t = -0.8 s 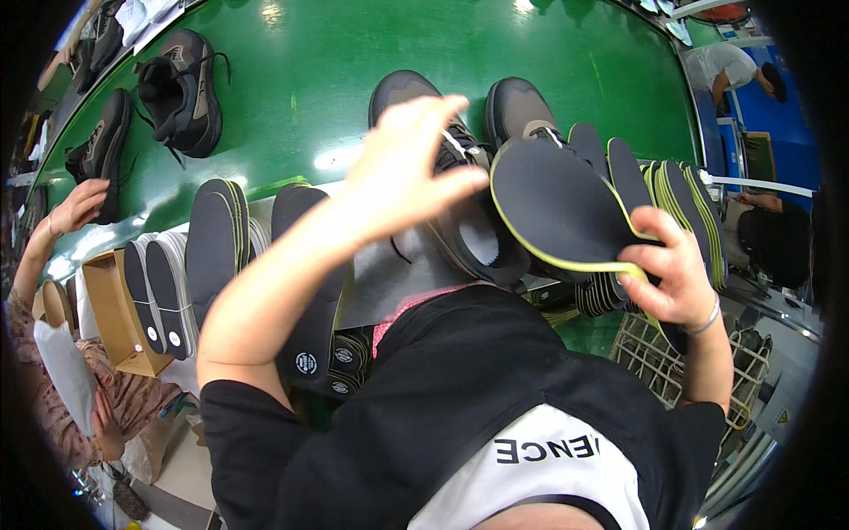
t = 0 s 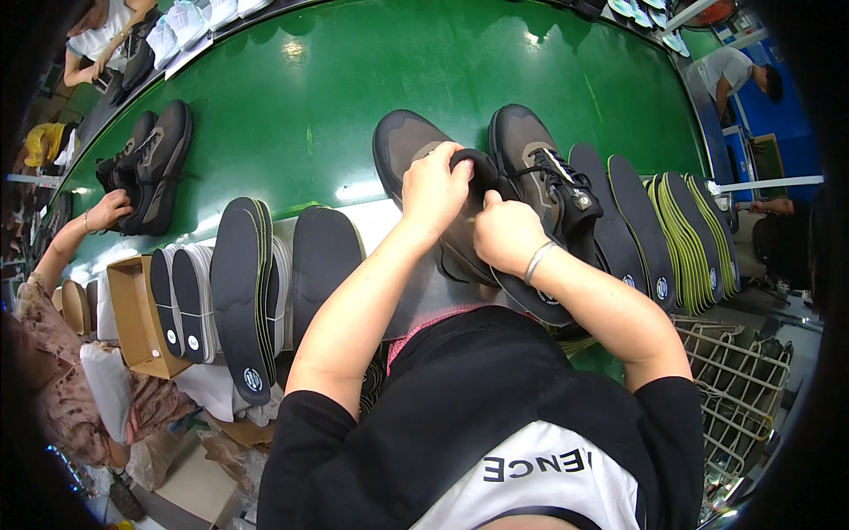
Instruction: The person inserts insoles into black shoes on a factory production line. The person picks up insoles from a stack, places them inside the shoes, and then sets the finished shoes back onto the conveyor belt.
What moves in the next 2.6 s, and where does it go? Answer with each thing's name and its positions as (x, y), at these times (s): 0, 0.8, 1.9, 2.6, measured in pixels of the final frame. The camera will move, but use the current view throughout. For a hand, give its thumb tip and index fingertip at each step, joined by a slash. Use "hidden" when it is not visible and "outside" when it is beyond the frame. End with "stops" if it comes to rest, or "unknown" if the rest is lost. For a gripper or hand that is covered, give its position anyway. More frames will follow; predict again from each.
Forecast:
black insole with yellow-green edge: (515, 265) (504, 224) (475, 210) (479, 227)
right hand: (486, 235)/(491, 229) (534, 288)/(554, 249) (497, 244)/(492, 232) (505, 290)/(500, 258)

